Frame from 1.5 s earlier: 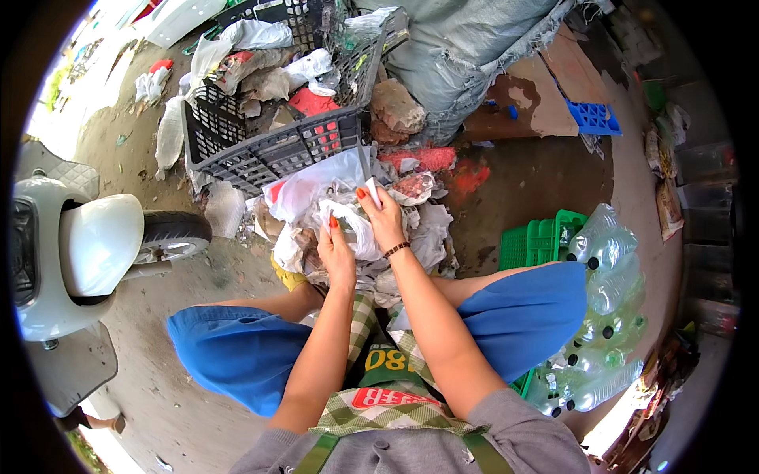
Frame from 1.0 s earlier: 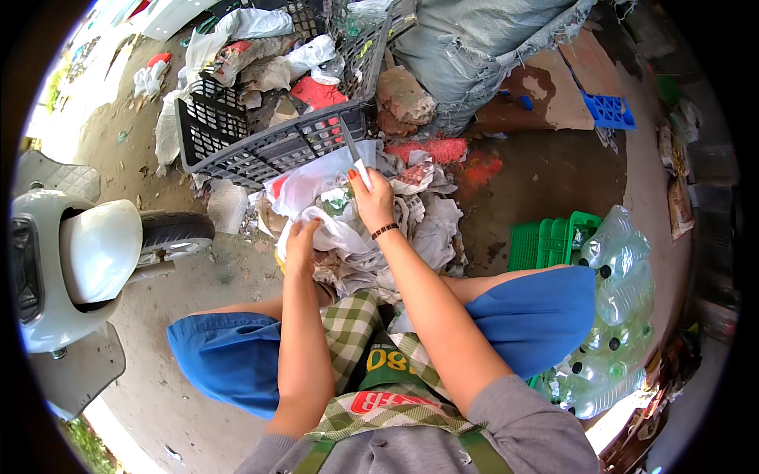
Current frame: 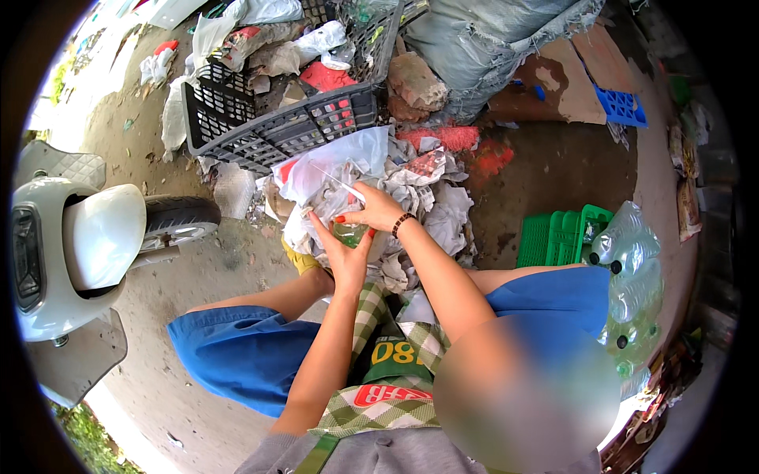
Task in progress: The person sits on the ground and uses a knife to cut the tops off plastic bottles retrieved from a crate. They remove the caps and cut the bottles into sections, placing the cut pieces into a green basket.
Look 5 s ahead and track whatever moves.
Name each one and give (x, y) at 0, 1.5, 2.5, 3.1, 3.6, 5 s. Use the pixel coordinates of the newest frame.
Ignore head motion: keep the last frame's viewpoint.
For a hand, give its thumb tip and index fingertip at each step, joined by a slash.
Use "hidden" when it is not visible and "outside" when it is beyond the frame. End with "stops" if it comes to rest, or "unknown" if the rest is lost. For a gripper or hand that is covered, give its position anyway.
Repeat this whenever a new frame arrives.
white-handled knife: (344, 186) (354, 182) (422, 145) (387, 161) (388, 141) (380, 156)
pale green clear plastic bottle: (347, 228) (339, 205) (334, 252) (329, 262) (334, 222) (341, 240)
thin white plastic bag: (336, 207) (372, 195) (383, 206) (376, 195) (389, 195) (378, 196)
left hand: (368, 228)/(315, 207) (326, 195)/(330, 189) (288, 300)/(281, 260) (273, 302)/(274, 265) (284, 266)/(296, 241) (322, 271)/(310, 236)
right hand: (341, 215)/(352, 193) (357, 198)/(361, 191) (412, 168)/(409, 160) (393, 182)/(397, 180) (379, 170)/(365, 191) (374, 185)/(376, 176)

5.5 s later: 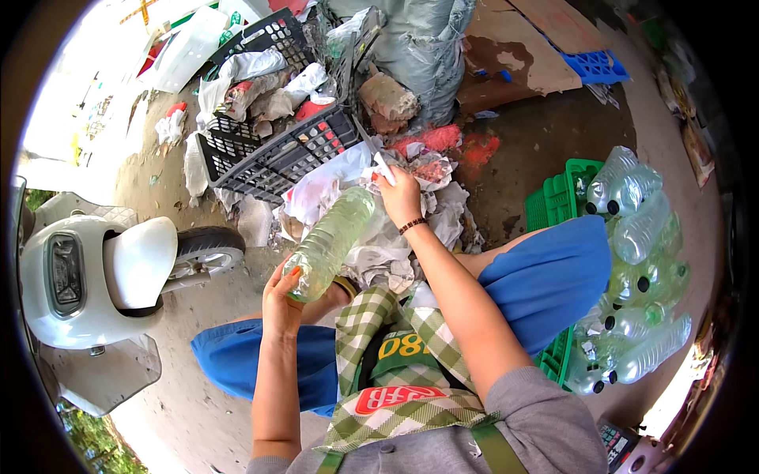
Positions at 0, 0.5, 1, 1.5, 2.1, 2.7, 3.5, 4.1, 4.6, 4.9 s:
white-handled knife: (376, 154) (402, 171) (385, 171) (366, 189) (392, 136) (335, 153) (520, 118) (492, 156) (504, 146) (515, 130)
pale green clear plastic bottle: (331, 243) (336, 219) (339, 219) (322, 228) (318, 229) (300, 235) (450, 161) (472, 163) (470, 155) (482, 141)
thin white plastic bag: (375, 219) (375, 224) (370, 240) (386, 215) (391, 188) stops
left hand: (295, 274)/(296, 255) (295, 266)/(316, 248) (300, 271)/(317, 252) (295, 273)/(309, 255) (286, 282)/(300, 259) (268, 286)/(282, 267) (424, 166)/(432, 165) (461, 160)/(457, 163) (451, 152)/(453, 155) (467, 130)/(471, 137)
right hand: (377, 177)/(381, 174) (387, 196)/(385, 197) (366, 194)/(367, 195) (348, 215)/(346, 216) (370, 163)/(370, 166) (360, 167)/(367, 153) (533, 114)/(536, 116) (503, 152)/(505, 156) (514, 143)/(514, 147) (514, 138)/(518, 138)

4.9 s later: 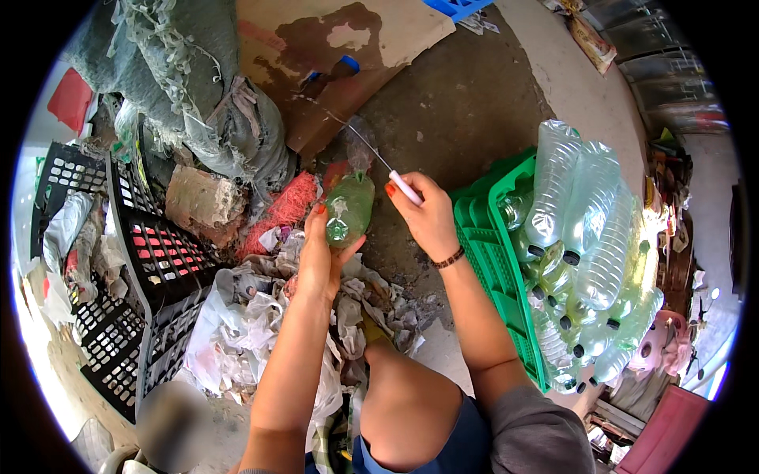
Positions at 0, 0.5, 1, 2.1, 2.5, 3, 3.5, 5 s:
white-handled knife: (390, 172) (406, 149) (443, 156) (412, 194) (403, 198) (413, 207) (414, 200) (652, 335)
pale green clear plastic bottle: (349, 209) (380, 175) (391, 158) (385, 145) (390, 153) (390, 152) (404, 164) (651, 323)
left hand: (321, 211)/(331, 205) (375, 200)/(356, 160) (372, 174)/(366, 165) (395, 191)/(377, 176) (387, 193)/(374, 178) (389, 195)/(372, 180) (320, 270)/(322, 259) (251, 409)/(256, 397)
right hand: (394, 188)/(400, 181) (375, 187)/(407, 156) (419, 169)/(422, 163) (389, 215)/(412, 203) (383, 223)/(413, 206) (395, 226)/(414, 215) (402, 221)/(414, 221) (647, 352)/(644, 349)

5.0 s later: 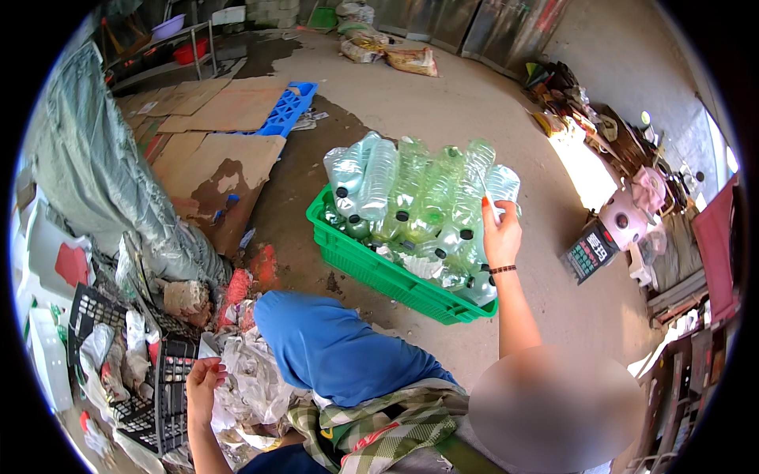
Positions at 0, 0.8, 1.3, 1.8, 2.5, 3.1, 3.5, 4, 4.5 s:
white-handled knife: (487, 196) (150, 311) (147, 344) (145, 345) (106, 364) (216, 365) (218, 384) (246, 300) (264, 354)
dark green plastic bottle: hidden hidden hidden hidden hidden hidden hidden (281, 365) (288, 380)
white plastic bag wrapper: (95, 350) (95, 350) (98, 337) (101, 340) (153, 403) (254, 394) (261, 396) (284, 389) (268, 368)
left hand: (217, 365)/(221, 360) (143, 376)/(142, 372) (95, 356)/(81, 361) (103, 355)/(96, 362) (122, 398)/(132, 399) (247, 402)/(236, 402) (241, 400)/(239, 400) (261, 413)/(261, 414) (279, 398)/(265, 384)
right hand: (492, 207)/(504, 210) (161, 312)/(160, 309) (156, 338)/(154, 334) (155, 338)/(152, 335) (124, 380)/(116, 369) (234, 376)/(232, 371) (236, 373)/(234, 368) (253, 313)/(256, 302) (278, 368)/(284, 357)

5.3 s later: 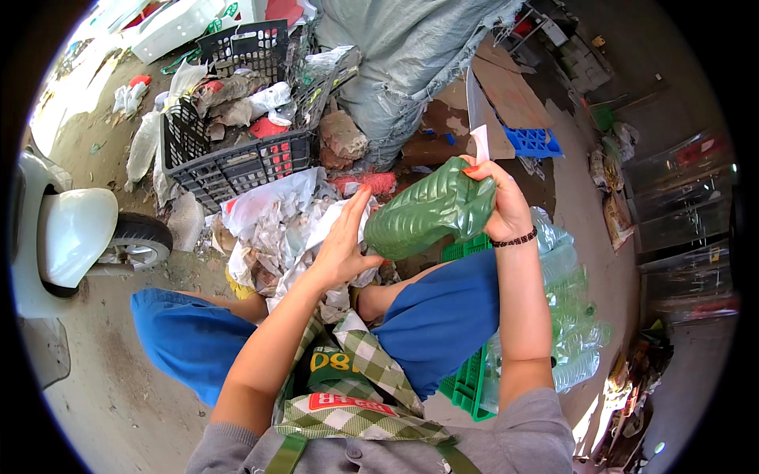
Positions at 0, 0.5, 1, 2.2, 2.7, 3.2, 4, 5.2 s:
white-handled knife: (478, 124) (477, 163) (439, 226) (431, 204) (448, 209) (460, 200) (481, 198) (448, 208)
dark green plastic bottle: (429, 213) (436, 173) (414, 209) (418, 195) (430, 205) (428, 210) (442, 196) (424, 205)
left hand: (382, 253)/(368, 194) (422, 196)/(413, 186) (406, 211)/(400, 214) (413, 198)/(403, 198) (416, 228)/(422, 208) (412, 225)/(422, 209) (427, 213)/(434, 198) (410, 203)/(411, 206)
right hand: (473, 166)/(465, 161) (480, 168)/(463, 173) (443, 233)/(441, 233) (435, 210)/(433, 211) (440, 214)/(444, 218) (447, 205)/(452, 208) (466, 198)/(468, 200) (433, 207)/(434, 207)

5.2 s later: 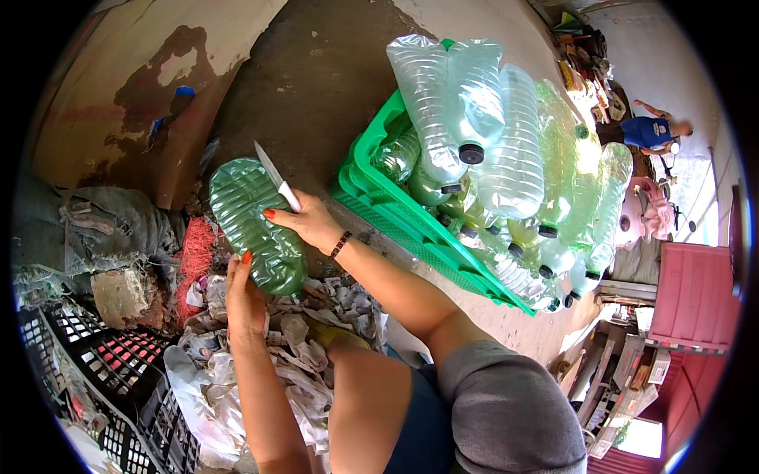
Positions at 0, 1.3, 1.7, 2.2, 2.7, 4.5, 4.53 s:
white-handled knife: (280, 182) (262, 204) (253, 209) (236, 230) (419, 271) (458, 306) (447, 312)
dark green plastic bottle: (256, 225) (271, 220) (264, 225) (235, 245) (375, 250) hidden hidden
left hand: (244, 256)/(249, 243) (271, 247)/(277, 237) (266, 249)/(274, 233) (246, 260)/(248, 235) (269, 269)/(256, 245) (215, 426)/(202, 415) (207, 435)/(194, 425)
right hand: (267, 215)/(267, 203) (282, 217)/(297, 202) (276, 221)/(291, 205) (262, 239)/(271, 216) (418, 269)/(433, 264) (447, 306)/(445, 294) (433, 314)/(430, 303)

